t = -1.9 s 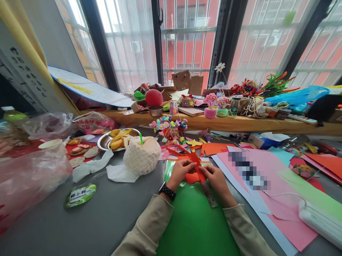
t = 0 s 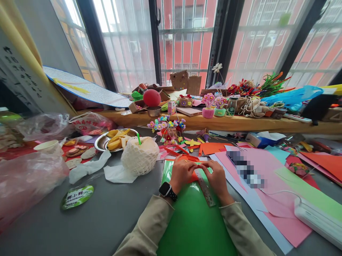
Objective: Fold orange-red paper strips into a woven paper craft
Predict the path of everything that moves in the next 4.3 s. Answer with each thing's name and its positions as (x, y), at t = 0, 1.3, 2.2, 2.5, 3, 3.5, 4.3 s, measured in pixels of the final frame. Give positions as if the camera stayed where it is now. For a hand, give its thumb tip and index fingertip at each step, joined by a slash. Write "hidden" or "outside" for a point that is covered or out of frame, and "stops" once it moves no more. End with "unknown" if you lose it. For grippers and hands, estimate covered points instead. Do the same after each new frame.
right hand: (201, 166)/(200, 166) (210, 161)/(209, 161) (202, 165)/(201, 165) (204, 164)/(203, 165) (205, 164)/(204, 165) (202, 166)/(202, 162) (202, 167)/(200, 167)

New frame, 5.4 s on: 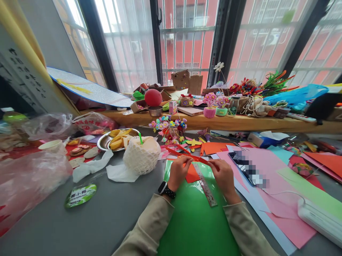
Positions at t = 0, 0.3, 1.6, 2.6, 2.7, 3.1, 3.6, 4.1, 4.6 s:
orange-red paper strip: (200, 160) (199, 166) (198, 164) (199, 173) (199, 172) (199, 172) (200, 177) stops
left hand: (192, 160)/(194, 161) (197, 165)/(199, 164) (191, 160)/(193, 161) (199, 165)/(200, 166) (199, 164)/(200, 166) (197, 163)/(198, 164) (199, 167)/(197, 172) (197, 164)/(195, 170) (196, 161)/(191, 170)
right hand: (209, 163)/(207, 163) (202, 167)/(200, 166) (206, 165)/(205, 165) (199, 172)/(196, 169) (200, 171)/(196, 169) (204, 165)/(202, 168) (204, 165)/(202, 163) (205, 167)/(199, 162) (204, 169)/(197, 163)

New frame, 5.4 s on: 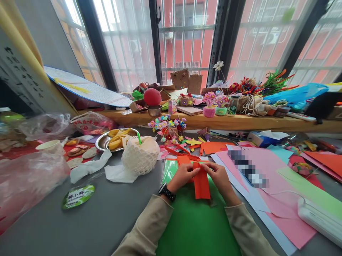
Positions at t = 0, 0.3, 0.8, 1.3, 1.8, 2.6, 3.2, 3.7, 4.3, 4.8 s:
orange-red paper strip: (201, 181) (201, 181) (201, 183) (200, 184) (199, 183) (195, 179) (195, 181) (195, 183) (193, 155) (196, 155)
left hand: (200, 169)/(198, 175) (200, 169)/(197, 176) (201, 171)/(197, 177) (202, 172)/(199, 177) (201, 171)/(199, 177) (200, 167)/(197, 173) (202, 171)/(198, 176) (202, 171)/(200, 176) (199, 165)/(199, 169) (195, 162)/(195, 168)

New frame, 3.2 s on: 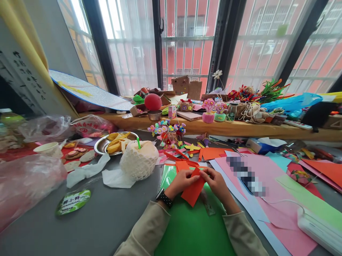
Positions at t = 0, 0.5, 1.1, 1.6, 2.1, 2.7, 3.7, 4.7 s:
orange-red paper strip: (193, 188) (193, 189) (192, 161) (195, 160) (193, 159) (198, 159) (198, 160) (193, 161)
left hand: (200, 177)/(196, 182) (201, 178)/(199, 182) (198, 171)/(197, 175) (194, 168)/(193, 173) (192, 166)/(191, 172) (195, 168)/(193, 171) (201, 175)/(198, 177) (197, 171)/(198, 171)
right hand: (201, 172)/(201, 177) (201, 172)/(201, 177) (201, 170)/(203, 175) (201, 170)/(201, 177) (203, 170)/(201, 165) (200, 174)/(197, 172) (201, 171)/(201, 169) (201, 170)/(199, 173)

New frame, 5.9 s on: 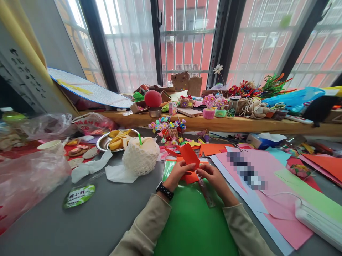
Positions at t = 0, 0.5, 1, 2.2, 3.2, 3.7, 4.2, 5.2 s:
orange-red paper strip: (190, 156) (192, 157) (194, 159) (198, 174) (196, 175) (196, 176) (197, 180) (200, 183)
left hand: (195, 165)/(196, 164) (196, 166)/(198, 166) (198, 168)/(199, 168) (197, 165)/(199, 165) (194, 162)/(196, 166) (195, 164)/(197, 167) (198, 166)/(196, 172) (201, 172)/(199, 176)
right hand: (198, 170)/(197, 172) (199, 170)/(198, 174) (201, 168)/(201, 173) (203, 167)/(202, 168) (202, 170)/(196, 165) (204, 166)/(200, 163) (201, 167)/(201, 172) (202, 166)/(201, 169)

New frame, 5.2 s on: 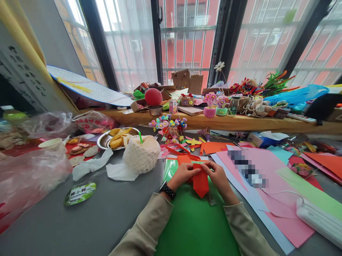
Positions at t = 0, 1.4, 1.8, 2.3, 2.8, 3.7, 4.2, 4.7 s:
orange-red paper strip: (200, 181) (196, 177) (196, 177) (198, 180) (202, 155) (194, 156) (196, 156) (199, 158)
left hand: (202, 170)/(200, 174) (199, 166)/(199, 167) (199, 166)/(200, 166) (201, 170)/(202, 171) (192, 157)/(187, 153) (195, 160)/(196, 162) (195, 161)/(194, 165) (197, 163)/(196, 167)
right hand: (202, 164)/(202, 167) (203, 165)/(203, 169) (203, 164)/(202, 167) (203, 165)/(202, 168) (213, 159)/(211, 162) (201, 165)/(197, 168) (200, 169)/(196, 165) (202, 168)/(199, 168)

